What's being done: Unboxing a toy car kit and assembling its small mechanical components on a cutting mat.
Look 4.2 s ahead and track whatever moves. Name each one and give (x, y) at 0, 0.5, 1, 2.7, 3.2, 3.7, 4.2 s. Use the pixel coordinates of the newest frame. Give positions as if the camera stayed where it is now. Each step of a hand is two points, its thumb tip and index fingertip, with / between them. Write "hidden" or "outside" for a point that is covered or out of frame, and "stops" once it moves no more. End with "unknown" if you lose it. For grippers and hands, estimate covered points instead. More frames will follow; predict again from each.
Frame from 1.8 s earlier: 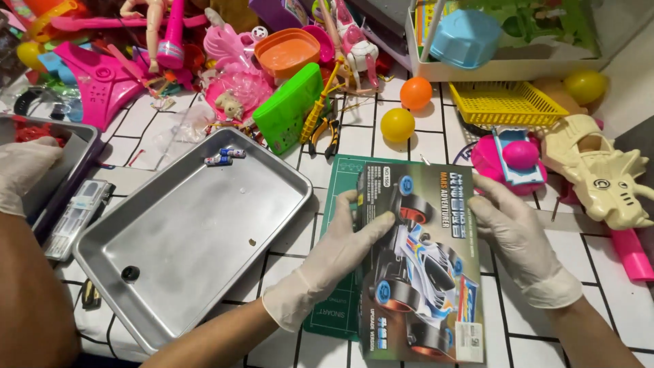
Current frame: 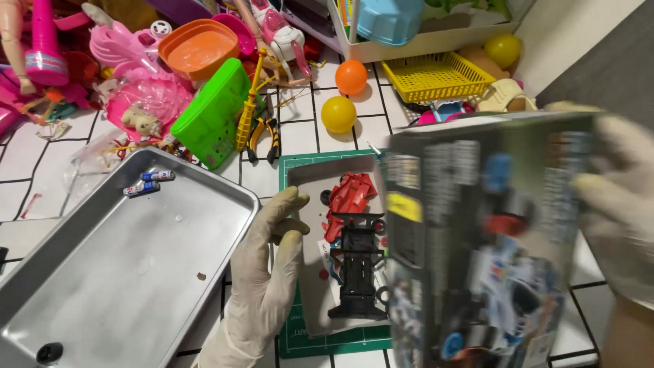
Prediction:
printed toy car box lid: (485, 245) (515, 240) (534, 236) (511, 91) (442, 107) stops
left hand: (295, 234)/(294, 194) (325, 235)/(321, 211) (333, 240)/(329, 220) (332, 237)/(329, 221) (320, 226)/(319, 212) (333, 233)/(329, 220) (327, 229)/(329, 203)

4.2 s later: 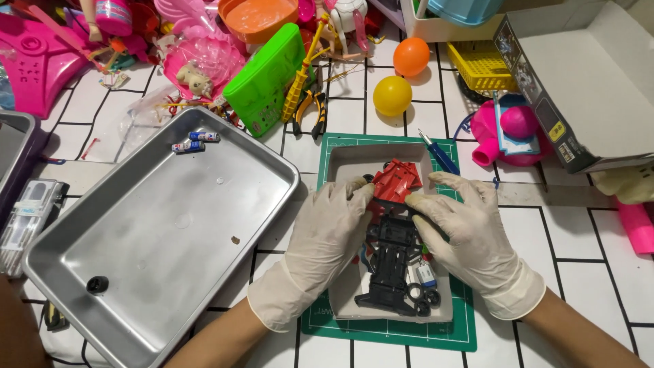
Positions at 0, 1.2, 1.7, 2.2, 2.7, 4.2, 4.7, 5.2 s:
white cardboard box base: (390, 233) (344, 203) (133, 139) (98, 131) (115, 158) hidden hidden (574, 75)
black toy car chassis: (391, 258) (354, 237) (173, 185) (172, 260) (175, 248) (175, 248) (175, 248) hidden
red toy car body shell: (393, 184) (357, 159) (147, 97) (148, 230) (180, 235) stops
colourful sticker sheet with white back: hidden (340, 212) (202, 168) (178, 149) (200, 178) stops
small silver motor: (425, 274) (372, 259) (192, 213) hidden hidden hidden hidden hidden
left hand: (364, 212)/(370, 185) (277, 191)/(274, 190) (70, 169)/(64, 157) (54, 201)/(48, 166) (64, 191)/(25, 155) (306, 240)/(281, 172) (308, 229)/(280, 185) (233, 191)/(229, 173)
right hand: (417, 215)/(407, 200) (410, 197)/(406, 163) (230, 127)/(205, 100) (183, 148)/(168, 93) (187, 165)/(184, 115) unknown

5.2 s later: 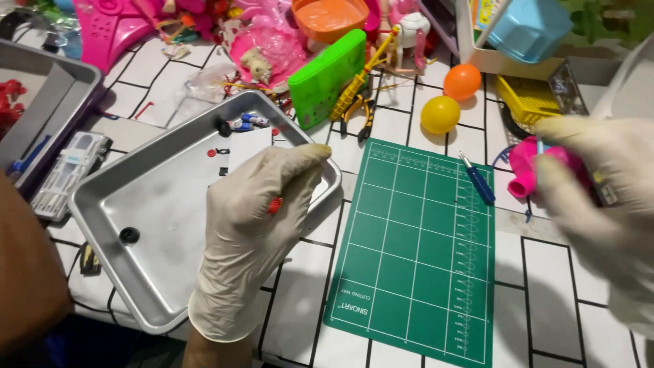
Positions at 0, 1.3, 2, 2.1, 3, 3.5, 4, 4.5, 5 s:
black toy car chassis: hidden (283, 148) (397, 232) (404, 236) (393, 240) (394, 243) (396, 243) (388, 242) (388, 242)
left hand: (318, 167)/(325, 148) (243, 143)/(234, 121) (369, 190)/(377, 165) (380, 192)/(389, 171) (393, 262)/(390, 215) (389, 260)/(393, 216) (392, 255)/(396, 218) (385, 223)/(374, 210) (241, 194)/(249, 181)
right hand: (546, 158)/(546, 121) (313, 136)/(305, 122) (445, 253)/(430, 250) (448, 264)/(429, 252) (410, 291)/(414, 281) (419, 280)/(426, 268) (466, 208)/(466, 189) (478, 220)/(482, 201) (476, 225)/(478, 203)

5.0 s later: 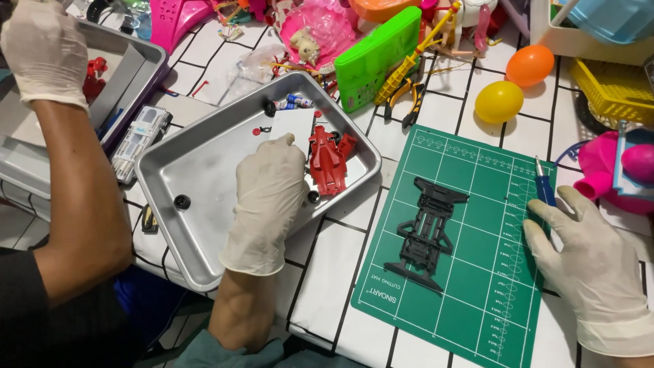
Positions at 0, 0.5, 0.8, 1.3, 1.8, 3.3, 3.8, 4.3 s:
red toy car body shell: (326, 160) (326, 160) (326, 160) (326, 160) (324, 147) (266, 196) (301, 196) (284, 194)
colourful sticker sheet with white back: (292, 131) (295, 115) (287, 148) (258, 180) (273, 226) stops
left hand: (283, 173)/(292, 161) (283, 157)/(291, 114) (247, 137)/(254, 125) (238, 169)/(258, 140) (315, 176)/(316, 157) (236, 179)/(264, 169) (274, 207)/(281, 202) (259, 201)/(264, 189)

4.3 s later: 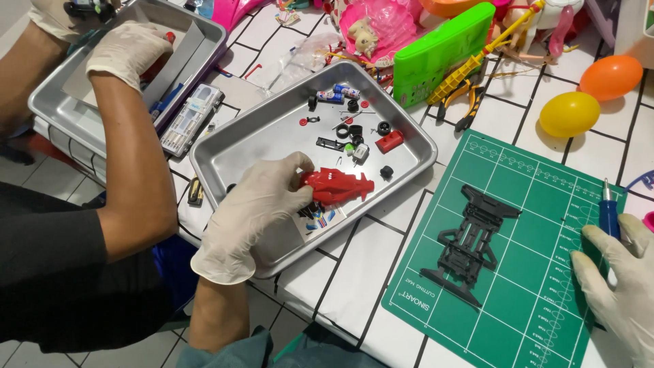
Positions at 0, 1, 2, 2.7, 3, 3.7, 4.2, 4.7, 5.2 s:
small silver motor: (361, 153) hidden (603, 264) (603, 261) (608, 262) outside outside outside outside
tiny white pinion gear: hidden hidden hidden hidden hidden (559, 239) (545, 241) (556, 256) (558, 259)
left hand: (304, 189)/(309, 178) (352, 146)/(355, 146) (547, 273)/(562, 237) (347, 159)/(341, 149) (343, 146)/(340, 148) (560, 249)/(563, 231) (542, 248)/(548, 236) (555, 265)/(556, 250) (556, 270)/(560, 251)
right hand: (578, 256)/(593, 227) (575, 260)/(592, 228) (546, 276)/(561, 256) (566, 254)/(578, 237) (566, 254)/(581, 238) (592, 262)/(609, 237) (575, 274)/(585, 243) (575, 275)/(582, 253) (572, 277)/(584, 252)

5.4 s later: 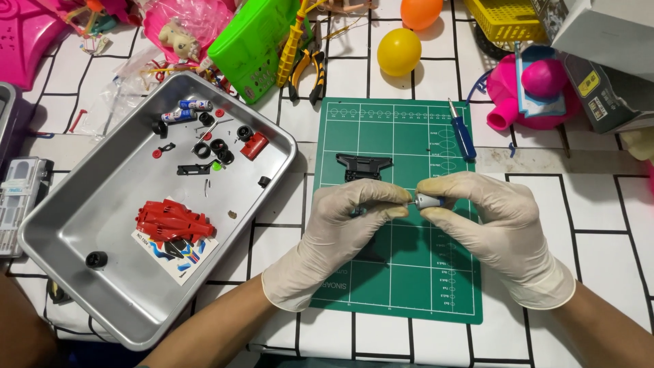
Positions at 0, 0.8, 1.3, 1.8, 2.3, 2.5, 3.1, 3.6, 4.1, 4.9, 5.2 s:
small silver motor: (429, 201) (426, 204) (425, 208) (428, 219) (437, 203) (434, 206) (433, 215) (430, 214) (425, 219) (423, 230) (423, 230)
tiny white pinion gear: hidden hidden hidden hidden (411, 206) (408, 208) (409, 221) (410, 219) (407, 225) hidden hidden
left hand: (407, 215)/(402, 196) (404, 213)/(396, 205) (409, 218)/(399, 207) (410, 229)/(403, 216) (406, 210)/(409, 199) (406, 210)/(405, 200) (407, 220)/(409, 213) (408, 219)/(408, 211) (408, 224)/(402, 220) (411, 226)/(403, 231) (409, 229)/(402, 231)
right hand: (424, 213)/(426, 192) (419, 217)/(424, 193) (415, 216)/(424, 198) (415, 228)/(430, 210) (426, 212)/(435, 192) (427, 217)/(429, 193) (428, 228)/(429, 201) (422, 221)/(422, 202) (418, 223)/(418, 209) (414, 230)/(421, 217) (415, 234)/(418, 218)

